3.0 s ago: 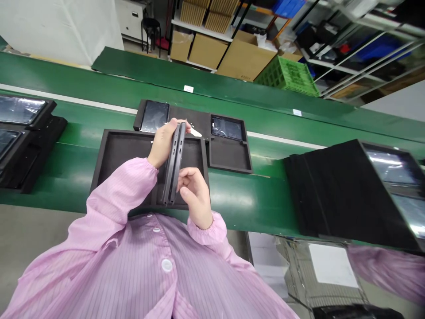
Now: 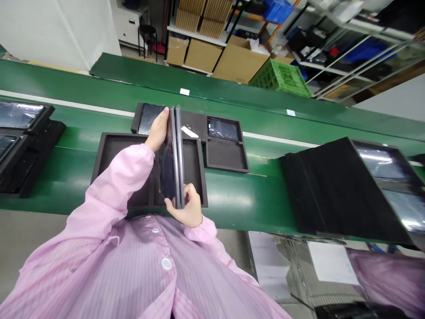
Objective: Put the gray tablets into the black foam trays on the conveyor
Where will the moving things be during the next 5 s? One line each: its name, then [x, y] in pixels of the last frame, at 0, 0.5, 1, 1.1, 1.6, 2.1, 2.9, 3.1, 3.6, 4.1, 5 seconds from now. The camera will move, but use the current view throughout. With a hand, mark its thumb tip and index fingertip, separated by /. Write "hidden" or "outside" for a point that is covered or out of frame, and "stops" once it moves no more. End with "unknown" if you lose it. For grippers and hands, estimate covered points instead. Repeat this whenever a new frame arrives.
gray tablet in clear film: [180, 158] [174, 157] [175, 158] [176, 160] [178, 168] [180, 174] [181, 161] [181, 162] [176, 164] [182, 169] [183, 167]
gray tablet in clear film: [172, 158] [167, 157] [169, 158] [170, 159] [172, 168] [174, 172] [173, 161] [174, 162] [170, 164] [175, 169] [177, 166]
left hand: [166, 105]/[174, 118] [164, 108]/[172, 124] [167, 111]/[174, 124] [167, 112]/[175, 125] [170, 119]/[181, 130] [172, 130]/[187, 136] unknown
right hand: [166, 200]/[184, 199] [174, 187]/[176, 187] [176, 187]/[177, 185] [175, 189]/[177, 185] [176, 177]/[180, 174] [163, 176]/[179, 162] [162, 189]/[177, 170] [160, 193]/[178, 175] [159, 204]/[177, 176] [175, 196]/[184, 176] [174, 196]/[184, 172]

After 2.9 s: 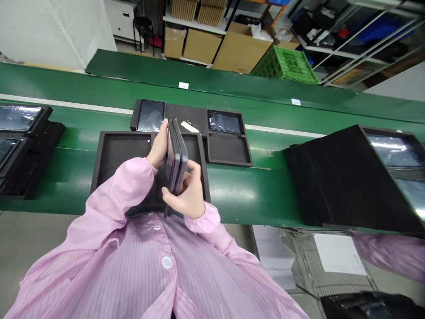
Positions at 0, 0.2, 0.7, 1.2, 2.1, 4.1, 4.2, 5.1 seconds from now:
gray tablet in clear film: [181, 158] [180, 159] [176, 162] [182, 166] [183, 164] [175, 149] [175, 149] [179, 166]
gray tablet in clear film: [173, 158] [174, 159] [169, 162] [175, 166] [176, 164] [168, 149] [169, 149] [172, 166]
right hand: [163, 188]/[178, 167] [160, 192]/[178, 173] [160, 202]/[177, 174] [176, 195]/[184, 174] [175, 194]/[185, 170] [161, 197]/[173, 163] [165, 193]/[177, 159] [175, 158]/[183, 123]

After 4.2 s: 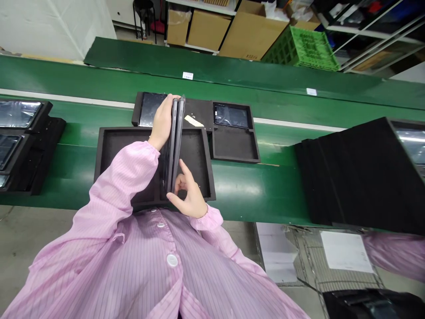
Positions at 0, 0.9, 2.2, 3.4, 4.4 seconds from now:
gray tablet in clear film: [178, 147] [182, 168] [169, 170] hidden [154, 166]
gray tablet in clear film: [171, 147] [174, 168] [162, 170] hidden hidden
left hand: [170, 90]/[180, 103] [185, 158]/[193, 121] [168, 156]/[176, 127] unknown
right hand: [167, 193]/[180, 158] [178, 159]/[186, 119] [172, 151]/[176, 139] [121, 213]/[120, 219] [191, 165]/[196, 165]

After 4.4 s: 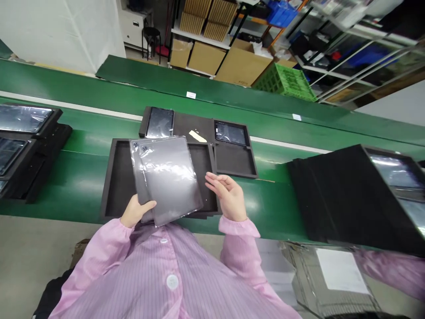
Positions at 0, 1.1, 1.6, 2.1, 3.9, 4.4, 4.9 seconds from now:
gray tablet in clear film: [167, 179] [191, 175] [183, 165] [183, 165] [198, 188] [283, 250] [258, 279]
gray tablet in clear film: hidden [134, 169] [153, 167] [159, 169] [144, 181] [236, 190] [248, 225]
black two-slot foam tray: [161, 180] [161, 180] [161, 180] [161, 180] [168, 185] [254, 220] [250, 254]
left hand: [157, 200]/[155, 195] [133, 195]/[131, 187] [143, 206]/[145, 197] [145, 206]/[147, 198] unknown
right hand: [205, 180]/[208, 179] [175, 183]/[175, 176] [173, 168]/[172, 172] [119, 251]/[127, 248] [228, 191]/[222, 192] [303, 279]/[277, 271] [275, 303]/[272, 302]

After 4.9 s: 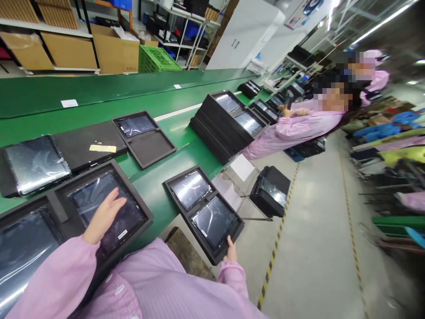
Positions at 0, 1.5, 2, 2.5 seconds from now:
gray tablet in clear film: [214, 222] hidden [192, 176] [192, 176]
gray tablet in clear film: [191, 190] hidden [171, 155] [171, 155]
black two-slot foam tray: [203, 208] hidden [182, 167] [182, 167]
black two-slot foam tray: [66, 235] [69, 235] [83, 233] [94, 232]
black foam pad with yellow label: [66, 155] [66, 155] [66, 155] [76, 152]
clear protective film: [23, 261] [27, 269] [40, 266] [49, 264]
clear protective film: [106, 211] [112, 209] [123, 209] [132, 209]
left hand: [125, 197]/[118, 188] outside unknown

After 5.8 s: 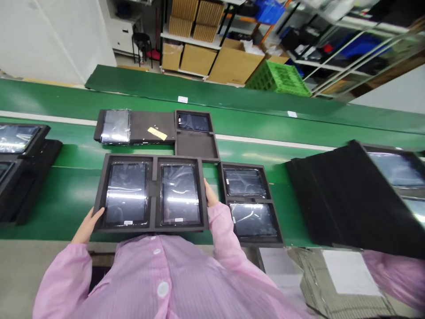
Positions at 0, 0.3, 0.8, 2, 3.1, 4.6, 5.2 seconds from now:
clear protective film: [127, 193] [129, 192] [133, 191] [106, 214] [128, 185] stops
clear protective film: [180, 194] [178, 193] [161, 197] [141, 178] [178, 191] [134, 232] [130, 231]
left hand: [104, 205]/[104, 203] [104, 207]/[96, 200] [107, 221]/[96, 209] [111, 223]/[83, 223] [147, 209]/[145, 197] [162, 212]/[148, 194] [165, 217]/[148, 194]
right hand: [201, 176]/[191, 184] [192, 173]/[197, 167] [144, 164]/[145, 164] [108, 206]/[112, 207] [185, 178]/[184, 180] [137, 277]/[132, 247] [129, 265]/[130, 250]

